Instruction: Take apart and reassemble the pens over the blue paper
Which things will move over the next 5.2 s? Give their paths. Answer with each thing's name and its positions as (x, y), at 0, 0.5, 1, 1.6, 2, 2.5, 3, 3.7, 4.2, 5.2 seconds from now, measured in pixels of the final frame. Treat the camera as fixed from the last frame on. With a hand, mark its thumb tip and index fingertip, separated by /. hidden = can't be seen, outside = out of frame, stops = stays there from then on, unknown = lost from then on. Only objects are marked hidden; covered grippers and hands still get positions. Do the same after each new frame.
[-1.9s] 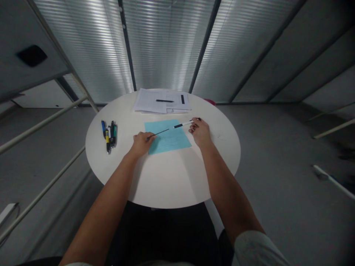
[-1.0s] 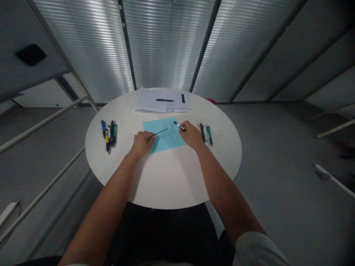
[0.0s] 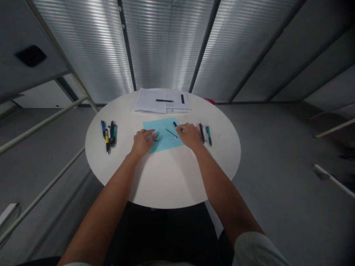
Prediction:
white pen with black grip: (177, 129) (178, 130) (177, 129) (173, 134) (172, 133) (170, 133) (170, 133) (169, 134) (173, 125) (166, 138)
thin black ink refill: (172, 133) (172, 133) (172, 133) (172, 133) (172, 133) (172, 133) (172, 133) (172, 133) (172, 133) (165, 135)
left hand: (155, 134)/(155, 132) (136, 124)/(139, 125) (138, 126)/(140, 126) (140, 127)/(141, 126) (146, 131)/(147, 128) (160, 136)/(159, 134) (155, 133)/(153, 131) (158, 135)/(156, 133) (154, 135)/(153, 122) (148, 135)/(149, 133)
right hand: (178, 129)/(177, 131) (180, 130)/(181, 130) (180, 130)/(182, 131) (173, 136)/(173, 134) (173, 135)/(171, 133) (163, 134)/(162, 133) (167, 132)/(167, 133) (165, 135)/(167, 135) (172, 125)/(167, 129) (166, 142)/(167, 141)

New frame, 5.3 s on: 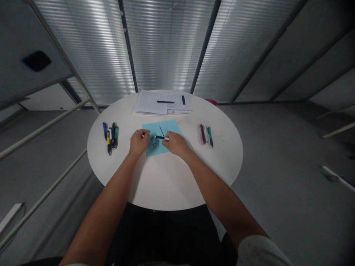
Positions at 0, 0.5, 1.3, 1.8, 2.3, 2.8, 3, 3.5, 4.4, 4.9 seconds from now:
white pen with black grip: (166, 138) (164, 140) (165, 136) (170, 131) (168, 134) (168, 134) (167, 136) stops
thin black ink refill: (163, 132) (148, 129) (142, 128) (168, 118) hidden hidden hidden hidden hidden hidden
silver pen tip cone: (155, 146) (155, 146) (155, 146) (155, 146) (155, 146) (155, 146) (155, 146) (155, 146) (152, 133) (155, 135)
left hand: (148, 134)/(150, 133) (153, 130)/(153, 134) (144, 125)/(146, 128) (154, 137)/(154, 131) (153, 135)/(154, 136) (153, 132)/(155, 131) (155, 134)/(157, 134) (154, 130)/(155, 130) (153, 131)/(152, 132) (156, 134)/(155, 137)
right hand: (165, 141)/(166, 139) (158, 141)/(157, 137) (162, 136)/(157, 132) (169, 127)/(164, 127) (165, 135)/(162, 133) (165, 135)/(163, 133) (164, 137)/(162, 134) stops

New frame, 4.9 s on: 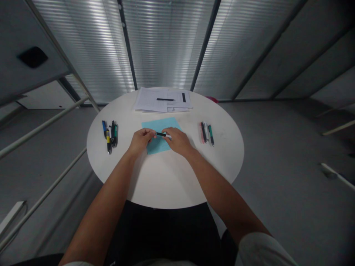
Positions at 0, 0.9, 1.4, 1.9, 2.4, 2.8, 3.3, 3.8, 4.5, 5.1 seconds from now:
white pen with black grip: (166, 135) (164, 133) (164, 130) (177, 127) (189, 130) (180, 128) (177, 127) (190, 129) hidden hidden
blue paper sheet: (163, 135) (163, 135) (163, 135) (163, 135) (165, 136) (168, 138) stops
silver pen tip cone: (155, 134) (151, 131) (151, 130) (164, 134) (177, 141) (167, 129) (172, 137) (185, 143) hidden hidden
left hand: (156, 132)/(155, 135) (152, 131)/(151, 130) (151, 131)/(151, 130) (156, 140)/(157, 133) (154, 141)/(156, 136) (157, 142)/(155, 134) (158, 143)/(156, 135) (159, 143)/(156, 136) (157, 142)/(155, 134) (121, 134)/(118, 134)
right hand: (164, 137)/(162, 134) (169, 130)/(169, 128) (174, 124)/(174, 126) (188, 115)/(186, 121) (198, 115)/(194, 119) (177, 121)/(174, 127) (170, 127)/(171, 131) (195, 112)/(189, 126) (192, 130)/(187, 126) (186, 129)/(182, 128)

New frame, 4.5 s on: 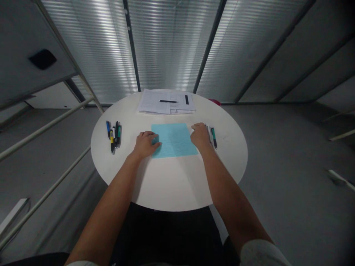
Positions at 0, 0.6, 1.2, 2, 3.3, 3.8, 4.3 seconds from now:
black pen: (116, 132) (118, 129) (161, 127) (167, 131) stops
left hand: (160, 143)/(158, 136) (124, 135)/(121, 134) (150, 131)/(150, 130) (153, 131)/(154, 133) stops
right hand: (195, 132)/(190, 129) (188, 131)/(185, 130) (179, 124)/(176, 126) (181, 122)/(176, 129) (178, 125)/(177, 128) (178, 126)/(179, 127) (180, 124)/(180, 129)

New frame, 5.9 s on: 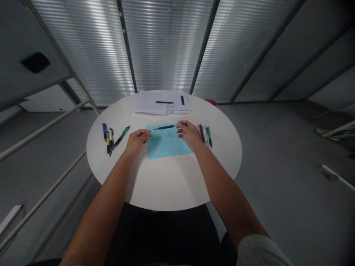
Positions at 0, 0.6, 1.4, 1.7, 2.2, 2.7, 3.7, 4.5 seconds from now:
black pen: (172, 126) (181, 127) (173, 134) (172, 135) (170, 134) (170, 134) (172, 135) (176, 127)
black and clear ink refill: (155, 129) (157, 139) (155, 141) (156, 141) (157, 144) (157, 144) (157, 143) (151, 131)
dark pen tip cone: hidden hidden (149, 142) (152, 141) (158, 138) (166, 139) stops
left hand: (150, 133)/(150, 134) (155, 144)/(158, 138) (156, 144)/(155, 142) (156, 140)/(154, 141) (158, 136)/(157, 138) (153, 136)/(154, 137) (153, 140)/(154, 139) (147, 131)/(148, 134)
right hand: (178, 123)/(180, 124) (184, 119)/(186, 122) (177, 136)/(176, 136) (168, 137)/(167, 136) (157, 140)/(158, 142) (166, 139)/(169, 139) (173, 137)/(173, 136) (178, 128)/(177, 126)

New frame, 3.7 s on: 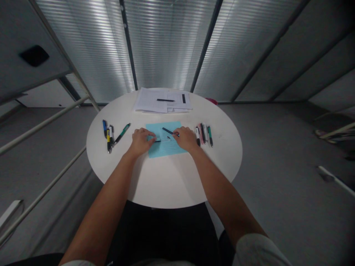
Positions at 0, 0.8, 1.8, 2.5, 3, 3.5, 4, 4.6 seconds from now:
black pen: (173, 133) (178, 125) (179, 129) (178, 128) (177, 127) (165, 134) (185, 117) (171, 127)
black and clear ink refill: (158, 141) (152, 128) (154, 132) (153, 129) (152, 130) (151, 134) (186, 102) (157, 119)
left hand: (154, 138)/(155, 137) (148, 129)/(149, 132) (151, 133)/(151, 134) (150, 131)/(150, 133) (150, 132)/(149, 132) (150, 130)/(150, 128) (138, 137)/(136, 134) (144, 134)/(146, 135)
right hand: (174, 135)/(174, 134) (180, 126)/(178, 125) (181, 128)/(179, 127) (178, 126)/(177, 128) (178, 127)/(177, 127) (168, 133)/(166, 131) (184, 118)/(178, 119) (169, 130)/(169, 132)

